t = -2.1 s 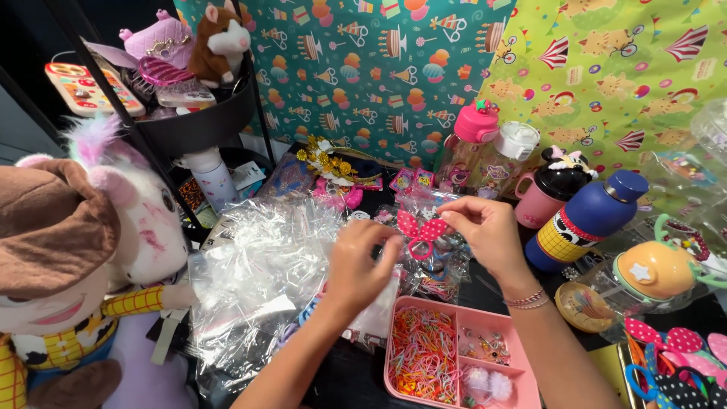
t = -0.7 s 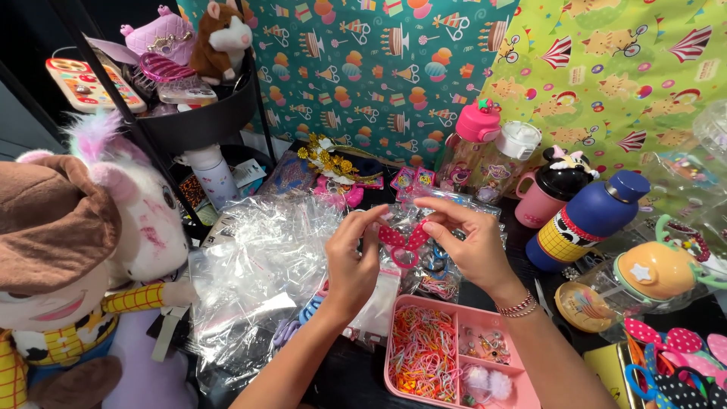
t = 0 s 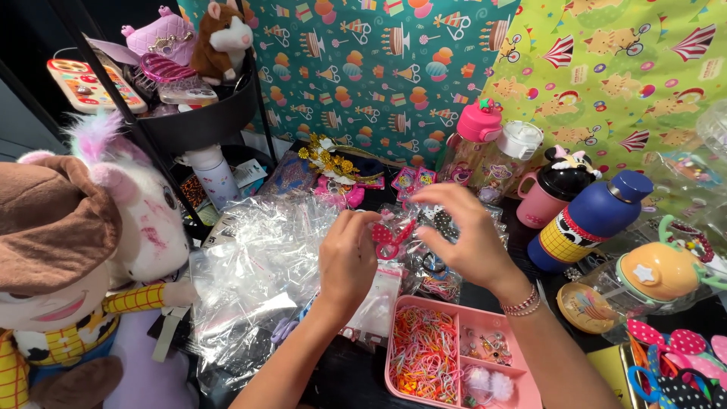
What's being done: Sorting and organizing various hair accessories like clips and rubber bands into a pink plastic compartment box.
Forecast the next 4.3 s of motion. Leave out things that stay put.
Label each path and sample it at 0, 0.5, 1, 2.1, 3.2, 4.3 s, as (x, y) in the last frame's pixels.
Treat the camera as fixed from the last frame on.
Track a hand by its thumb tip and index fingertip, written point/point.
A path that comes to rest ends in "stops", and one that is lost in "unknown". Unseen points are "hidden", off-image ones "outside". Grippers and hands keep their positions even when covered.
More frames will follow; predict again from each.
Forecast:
red polka-dot bow hair tie in clear bag: (391, 240) (392, 244) (394, 254) (429, 238) hidden hidden
small clear plastic bag: hidden hidden hidden hidden (375, 302) (381, 284)
left hand: (365, 225)/(382, 218) (375, 225)/(382, 224) (374, 224)/(382, 225) (403, 264)/(407, 267) (371, 270)/(383, 260) (379, 271)/(379, 253)
right hand: (419, 228)/(410, 199) (398, 227)/(396, 232) (410, 230)/(424, 253) (441, 221)/(453, 228) (395, 272)/(392, 275) (394, 247)/(381, 247)

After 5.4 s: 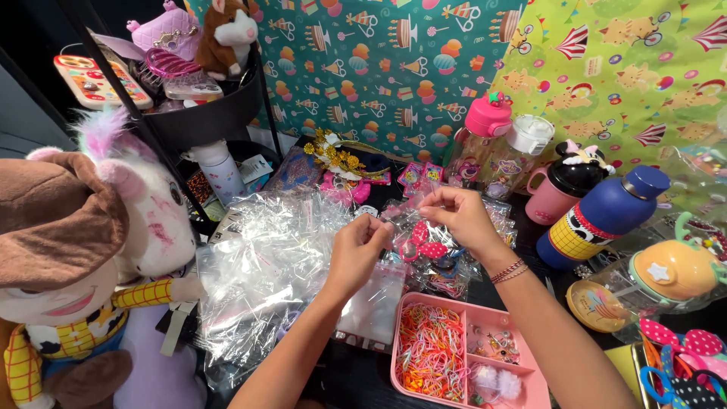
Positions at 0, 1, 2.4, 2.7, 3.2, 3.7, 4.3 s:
small clear plastic bag: (407, 233) (444, 269) (452, 300) (473, 322) (480, 330) (469, 337) (481, 344)
left hand: (391, 227)/(391, 239) (434, 255)/(430, 260) (439, 280)/(413, 253) (487, 316)/(480, 305) (467, 317)/(459, 325) (456, 317)/(450, 329) (487, 375)/(502, 307)
right hand: (420, 211)/(420, 204) (467, 251)/(464, 257) (482, 303)/(477, 294) (473, 312)/(466, 302) (494, 318)/(492, 319) (504, 342)/(472, 326) (494, 336)/(473, 336)

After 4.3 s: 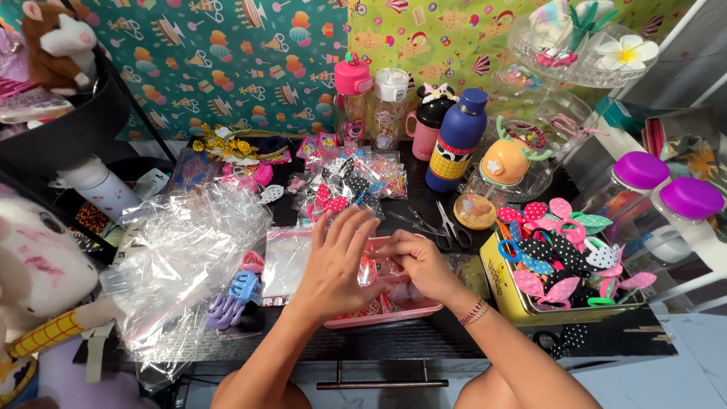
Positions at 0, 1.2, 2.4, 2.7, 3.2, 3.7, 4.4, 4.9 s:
blue polka-dot bow hair tie: (521, 257) (521, 257) (488, 207) (398, 215) (388, 215) (400, 199) (378, 227) (365, 226)
small clear plastic bag: (381, 264) (385, 268) (376, 246) (369, 246) (360, 242) (348, 231) (354, 238) (354, 237)
left hand: (389, 285)/(380, 225) (390, 283)/(385, 239) (390, 260)/(360, 230) (385, 256)/(352, 229) (373, 250)/(345, 226) (355, 241)/(327, 220) (365, 251)/(342, 225) (368, 244)/(343, 223)
right hand: (395, 256)/(376, 260) (391, 270)/(368, 255) (505, 208)/(500, 207) (426, 224)/(408, 218) (400, 210)/(395, 201) (412, 183)/(400, 192) (370, 227)/(364, 213) (366, 219)/(370, 207)

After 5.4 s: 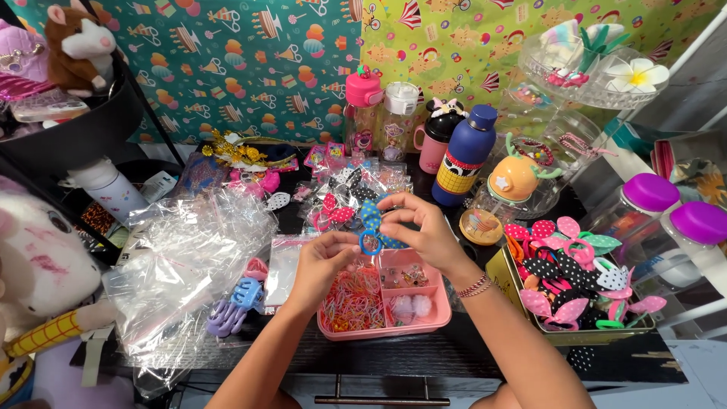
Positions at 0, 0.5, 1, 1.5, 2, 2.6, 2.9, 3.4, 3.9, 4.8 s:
blue polka-dot bow hair tie: (375, 231) (371, 241) (364, 248) (362, 250) (365, 265) (367, 250) (365, 258) (365, 263) (363, 271) (341, 244)
small clear plastic bag: (366, 257) (368, 260) (364, 260) (362, 258) (365, 261) (367, 246) (364, 253) (363, 257) (362, 264) (342, 242)
left hand: (359, 249)/(360, 237) (369, 251)/(363, 242) (364, 245)/(357, 234) (355, 236)/(353, 230) (355, 238)/(353, 236) (346, 231)/(343, 232) (350, 236)/(342, 233) (357, 244)/(361, 237) (360, 246)/(367, 243) (311, 224)/(313, 222)
right hand: (381, 229)/(378, 208) (376, 238)/(374, 233) (378, 243)/(374, 243) (370, 252)/(372, 248) (363, 238)/(364, 234) (377, 221)/(376, 219) (364, 236)/(368, 236) (364, 236)/(364, 237) (370, 236)/(367, 242) (432, 221)/(443, 229)

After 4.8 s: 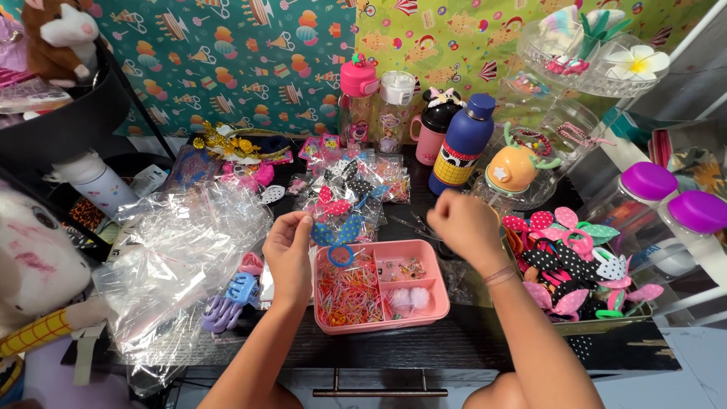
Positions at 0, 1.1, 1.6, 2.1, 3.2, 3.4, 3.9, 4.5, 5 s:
blue polka-dot bow hair tie: (337, 239) (348, 245) (347, 245) (347, 245) (369, 231) (365, 224) (363, 238) (356, 242) (360, 247)
small clear plastic bag: (338, 236) (349, 242) (349, 242) (347, 242) (368, 230) (365, 222) (363, 235) (357, 240) (360, 248)
left hand: (306, 219)/(308, 216) (320, 222)/(322, 219) (321, 222)/(323, 220) (322, 222)/(322, 219) (361, 241)/(356, 227) (373, 246)/(362, 218) (343, 229)/(341, 224) (333, 225)/(337, 209) (338, 227)/(344, 223)
right hand: (430, 214)/(440, 222) (432, 218)/(434, 245) (441, 229)/(433, 235) (435, 208)/(426, 210) (371, 224)/(376, 223) (362, 241)/(361, 220) (382, 218)/(385, 185) (380, 226)/(374, 206) (386, 231)/(380, 229)

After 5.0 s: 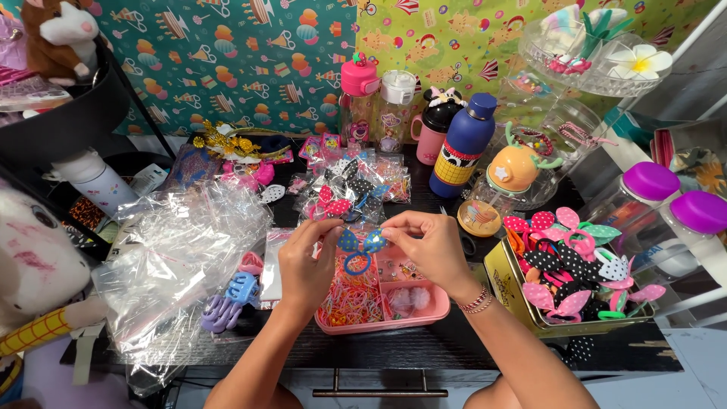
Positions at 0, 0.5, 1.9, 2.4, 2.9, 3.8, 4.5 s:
blue polka-dot bow hair tie: (359, 247) (366, 262) (336, 165) (346, 185) stops
small clear plastic bag: (359, 248) (366, 261) (337, 166) (346, 186) stops
white polka-dot bow piece: (271, 193) (271, 193) hidden hidden (325, 169) (383, 229) (356, 210)
left hand: (337, 226)/(343, 222) (359, 243)/(362, 241) (313, 173)/(312, 166) (279, 189)/(278, 186) (329, 175)/(324, 164) (288, 221)/(290, 222) (194, 279)/(156, 244)
right hand: (385, 230)/(379, 229) (374, 248)/(368, 216) (406, 215)/(406, 225) (412, 210)/(409, 213) (397, 207)/(389, 200) (385, 223)/(386, 218) (357, 205)/(345, 211)

